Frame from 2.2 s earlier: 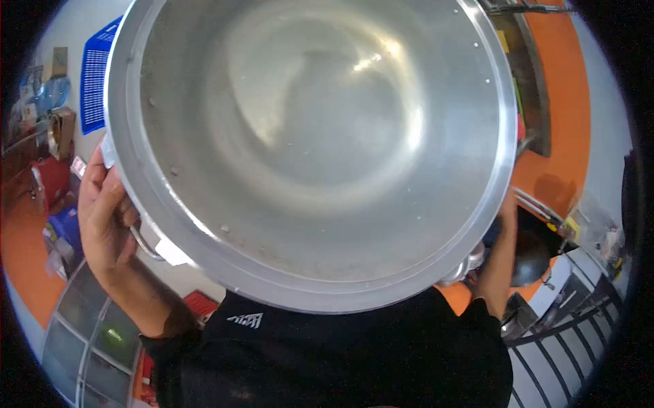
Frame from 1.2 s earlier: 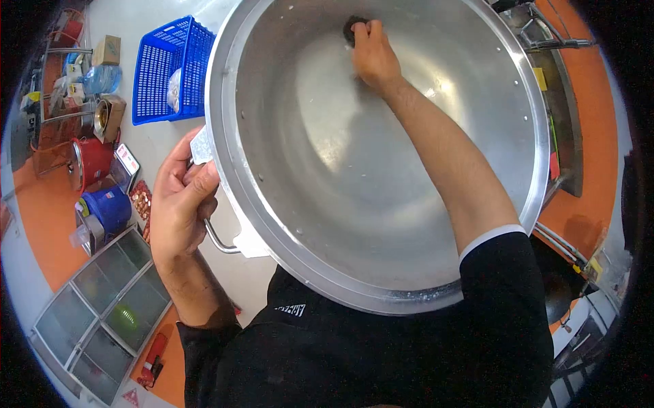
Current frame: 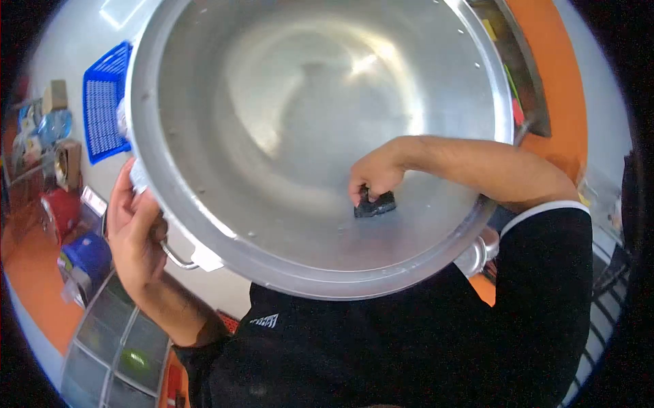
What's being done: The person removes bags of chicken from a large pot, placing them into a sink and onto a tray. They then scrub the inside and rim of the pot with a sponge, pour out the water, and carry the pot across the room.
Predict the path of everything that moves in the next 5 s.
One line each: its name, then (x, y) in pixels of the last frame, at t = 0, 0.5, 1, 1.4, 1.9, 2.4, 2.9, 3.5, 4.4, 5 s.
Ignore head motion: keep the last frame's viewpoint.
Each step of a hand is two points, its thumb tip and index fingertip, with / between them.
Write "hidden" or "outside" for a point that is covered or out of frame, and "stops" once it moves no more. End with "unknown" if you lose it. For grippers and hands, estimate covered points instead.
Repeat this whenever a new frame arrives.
large aluminum pot: (320, 102) (331, 116) (334, 93) (324, 107) (303, 121) (318, 115) (329, 110) (332, 112) (325, 110) (314, 116)
black scouring pad: (375, 205) (586, 222) (579, 158) (452, 50) (398, 168) (525, 189) (536, 90) (527, 137) (424, 226) (417, 245)
left hand: (152, 187)/(139, 157) (149, 187)/(133, 160) (158, 186)/(138, 159) (161, 192)/(137, 162) (160, 197)/(137, 165) (161, 199)/(136, 166) (159, 203)/(140, 171) (151, 200)/(133, 172) (160, 204)/(139, 177) (174, 191)/(154, 162)
right hand: (376, 204)/(364, 209) (535, 181)/(528, 184) (562, 139)/(561, 120) (456, 27)/(445, 18) (420, 176)/(403, 178) (531, 178)/(531, 177) (532, 85)/(527, 77) (541, 127)/(533, 135) (450, 228)/(431, 222) (441, 244)/(426, 239)

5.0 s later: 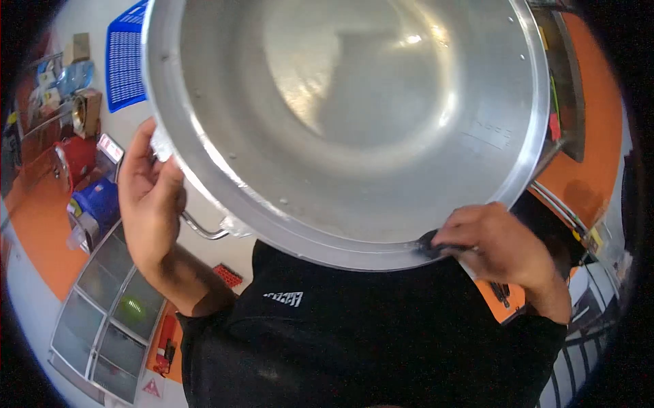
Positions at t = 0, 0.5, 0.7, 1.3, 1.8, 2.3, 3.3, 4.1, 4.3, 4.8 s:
large aluminum pot: (345, 82) (348, 73) (358, 73) (356, 71) (365, 63) (373, 62) (388, 49) (389, 47) (396, 52) (387, 56)
black scouring pad: (433, 246) (172, 120) (254, 86) (352, 190) (220, 22) (229, 61) outside hidden hidden (511, 155)
left hand: (176, 150)/(159, 116) (181, 150)/(170, 118) (183, 150)/(169, 115) (186, 149)/(169, 116) (181, 143)/(170, 108) (189, 152)/(175, 115) (184, 161)/(173, 129) (188, 176)/(174, 140) (188, 172)/(173, 136) (181, 171)/(155, 128)
right hand: (458, 251)/(444, 242) (210, 125)/(195, 106) (270, 85)/(260, 77) (334, 179)/(340, 176) (226, 39)/(224, 41) (233, 54)/(237, 51) (214, 4)/outside unknown

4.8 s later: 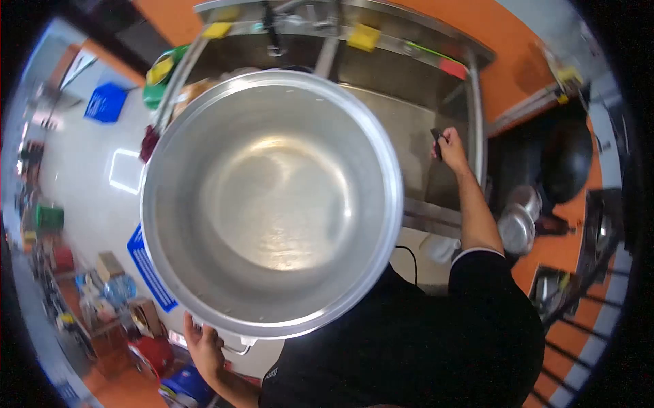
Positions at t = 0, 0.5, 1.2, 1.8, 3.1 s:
large aluminum pot: (272, 204) (267, 200) (258, 201) (260, 201) (274, 203)
black scouring pad: (437, 144) (456, 160) (475, 186) (488, 206) hidden
right hand: (435, 135)/(437, 138) (462, 147)/(454, 150) (458, 150)/(455, 159) (481, 206)/(486, 201) (469, 144)/(468, 138)

